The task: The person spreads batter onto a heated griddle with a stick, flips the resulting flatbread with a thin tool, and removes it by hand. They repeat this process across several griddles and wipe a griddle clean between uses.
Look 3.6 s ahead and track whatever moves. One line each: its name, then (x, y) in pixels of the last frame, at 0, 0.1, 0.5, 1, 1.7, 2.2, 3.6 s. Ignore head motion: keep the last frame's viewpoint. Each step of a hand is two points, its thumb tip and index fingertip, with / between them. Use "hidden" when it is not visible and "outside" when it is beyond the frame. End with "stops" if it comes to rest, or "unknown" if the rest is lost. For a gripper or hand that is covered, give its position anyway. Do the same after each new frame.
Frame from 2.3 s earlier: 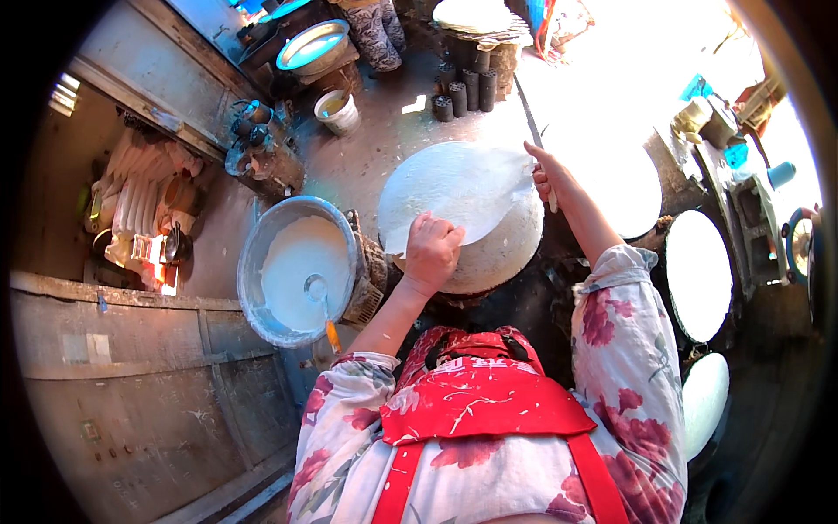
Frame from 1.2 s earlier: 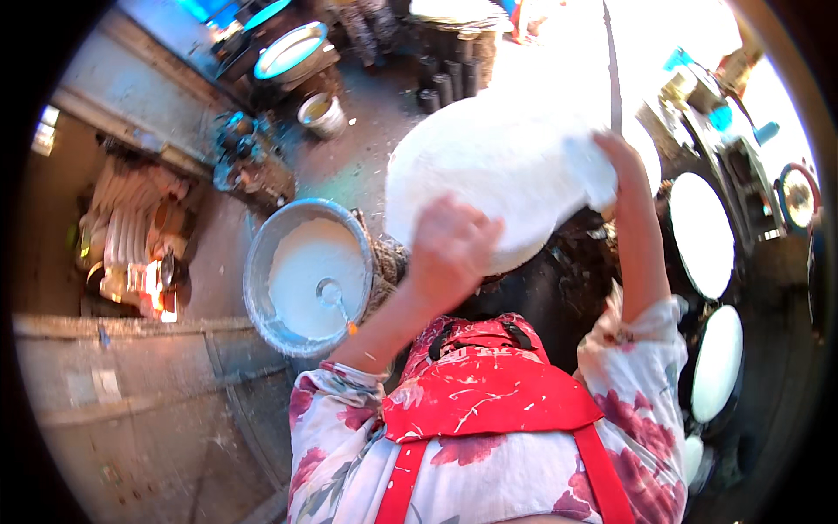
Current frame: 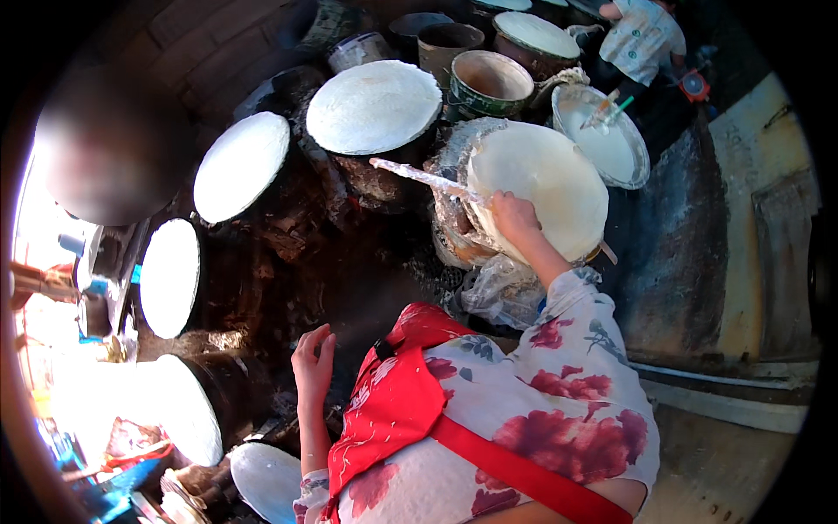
long flat wooden spreading stick: (435, 181) (432, 185) (444, 193) (496, 176) (194, 149) (126, 235) outside
dark crumpled wiping rag: hidden hidden hidden hidden (238, 88) (272, 104) (266, 491)
right hand: (500, 209)/(502, 202) (499, 219)/(501, 211) (504, 233)/(512, 224) (530, 232)/(536, 224) (227, 182)/(225, 192) (257, 111)/(265, 102) (260, 470)/(250, 478)

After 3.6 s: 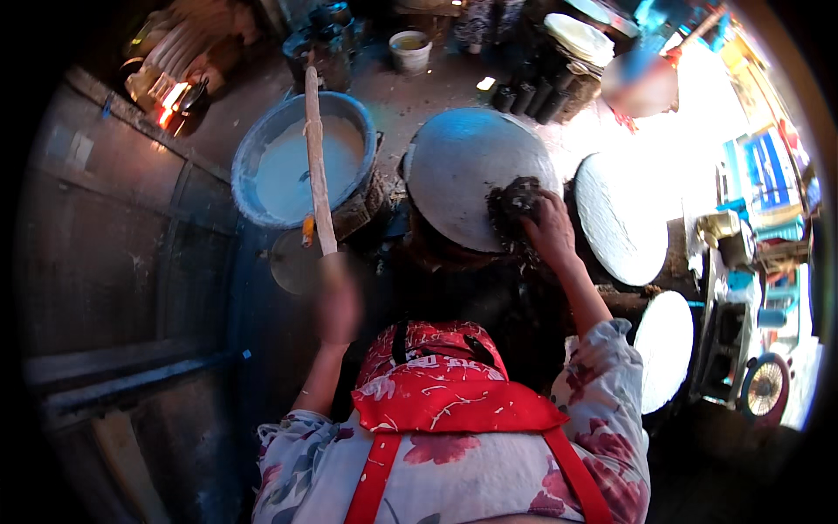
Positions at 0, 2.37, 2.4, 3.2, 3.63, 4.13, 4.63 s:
long flat wooden spreading stick: (317, 168) (317, 194) (316, 203) (302, 180) (337, 129) (627, 229) (677, 379)
dark crumpled wiping rag: (517, 210) (527, 118) (546, 133) (518, 114) (488, 230) (529, 356) (602, 517)
left hand: (351, 279)/(347, 267) (354, 276)/(365, 294) (355, 278)/(366, 296) (334, 263)/(345, 281) (335, 227)/(338, 248) (546, 285)/(528, 297) (626, 399)/(616, 401)
right hand: (530, 221)/(540, 201) (533, 134)/(533, 128) (540, 141)/(541, 135) (514, 130)/(521, 121) (484, 255)/(490, 235) (517, 349)/(517, 336) outside

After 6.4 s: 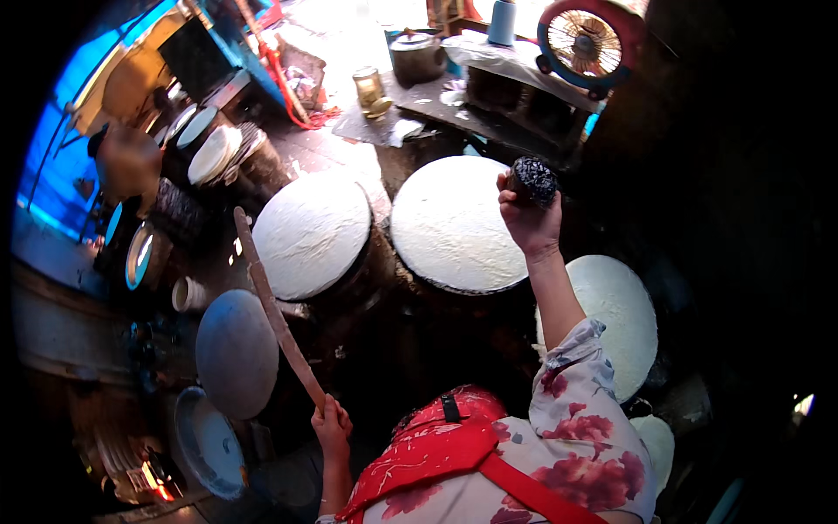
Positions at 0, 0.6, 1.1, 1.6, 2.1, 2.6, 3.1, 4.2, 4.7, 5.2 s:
long flat wooden spreading stick: (272, 312) (213, 478) (230, 486) (240, 494) (242, 511) (217, 478) (196, 454) (204, 457) (196, 393) (325, 310)
black cylindrical scrubbing block: (532, 181) (238, 294) (231, 280) (200, 363) (253, 430) (303, 359) (289, 332) (216, 296) (275, 375) (559, 349)
left hand: (328, 397)/(337, 411) (269, 502)/(281, 507) (275, 498)/(286, 502) (282, 498)/(292, 499) (288, 520)/(300, 522) (268, 510)/(280, 517) (248, 490)/(261, 499) (256, 485)/(269, 491) (243, 445)/(255, 456) (326, 400)/(319, 412)
right hand: (550, 186)/(514, 173) (237, 275)/(235, 285) (224, 274)/(225, 275) (203, 369)/(201, 369) (270, 426)/(264, 432) (310, 364)/(294, 359) (283, 336)/(292, 315) (203, 298)/(210, 290) (273, 350)/(263, 367) (587, 346)/(569, 333)

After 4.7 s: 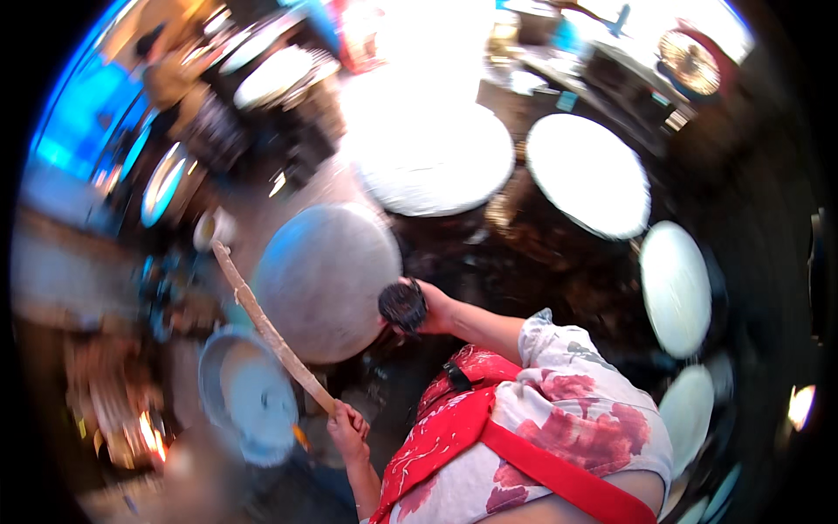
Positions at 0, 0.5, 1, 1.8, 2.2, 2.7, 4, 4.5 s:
long flat wooden spreading stick: (268, 333) (511, 228) (561, 175) (534, 158) (383, 242) (363, 395) (361, 412) (358, 410)
black cylindrical scrubbing block: (402, 307) (672, 297) (682, 181) hidden hidden hidden hidden hidden
left hand: (335, 403)/(350, 416) (488, 333)/(476, 349) (569, 259)/(564, 274) (567, 253)/(564, 263) (478, 365)/(467, 354) (395, 464)/(391, 457) (400, 496)/(400, 490) (389, 487)/(390, 482)
right hand: (403, 276)/(386, 296) (691, 298)/(681, 285) (680, 181)/(688, 180) (645, 181)/(639, 189) (450, 373)/(430, 368) (431, 380)/(449, 377) (378, 404)/(375, 399) (361, 409)/(366, 412)

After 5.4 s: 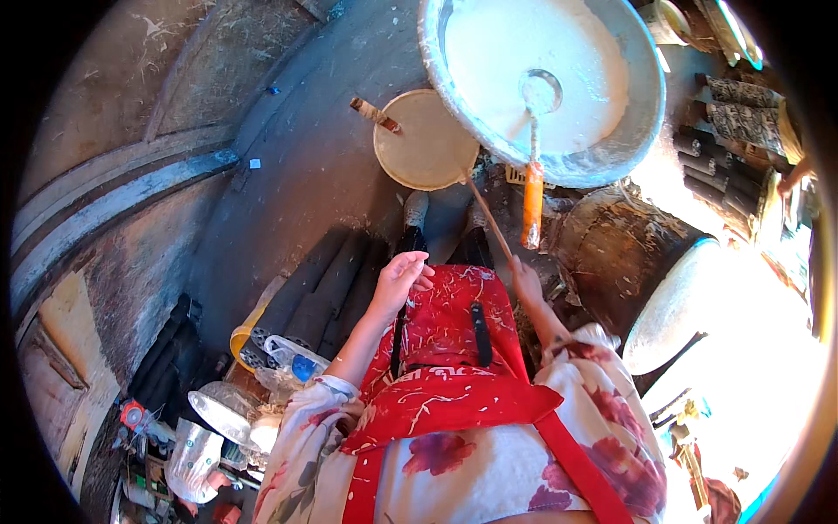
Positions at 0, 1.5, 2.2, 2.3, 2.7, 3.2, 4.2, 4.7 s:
long flat wooden spreading stick: (490, 220) (543, 256) (607, 237) (635, 234) (619, 266) (625, 311) (644, 352) (643, 373)
metal ladle with orange handle: (536, 151) (577, 112) (662, 238) (738, 255) (606, 76) (724, 110) (738, 391) (672, 380)
left hand: (419, 262)/(426, 256) (530, 129)/(524, 111) (591, 250)/(581, 277) (624, 279)/(604, 306) (571, 61)/(567, 94) (685, 67)/(675, 101) (720, 380)/(709, 366) (642, 379)/(651, 365)
right hand: (507, 256)/(507, 265) (535, 336)/(534, 340) (559, 284)/(539, 294) (572, 289)/(552, 299) (557, 317)/(539, 327) (556, 352)/(540, 357) (584, 374)/(576, 362) (595, 382)/(602, 374)

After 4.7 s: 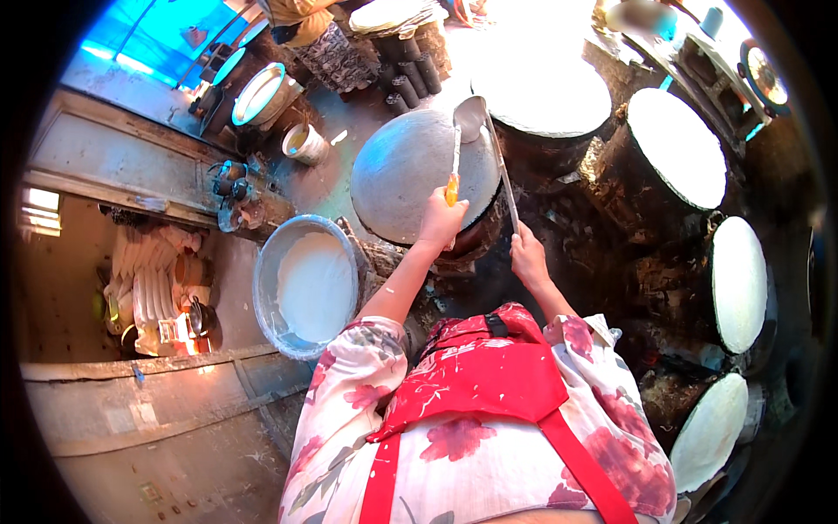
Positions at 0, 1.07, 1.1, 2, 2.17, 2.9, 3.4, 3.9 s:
long flat wooden spreading stick: (503, 170) (444, 151) (464, 151) (417, 161) (433, 126) (418, 132) (406, 156) (406, 184)
metal ladle with orange handle: (457, 160) (385, 154) (379, 158) (359, 200) (347, 217) (343, 259) (347, 267) (351, 273)
left hand: (467, 201)/(457, 191) (399, 194)/(382, 182) (396, 197)/(379, 185) (375, 248)/(354, 236) (370, 263)/(348, 253) (369, 300)/(358, 297) (372, 304)/(369, 302) (374, 309)/(376, 315)
right hand: (517, 235)/(518, 222) (480, 198)/(481, 191) (483, 196)/(484, 190) (466, 196)/(462, 178) (478, 168)/(476, 151) (470, 166)/(464, 156) (468, 169)/(455, 156) (476, 172)/(464, 167)

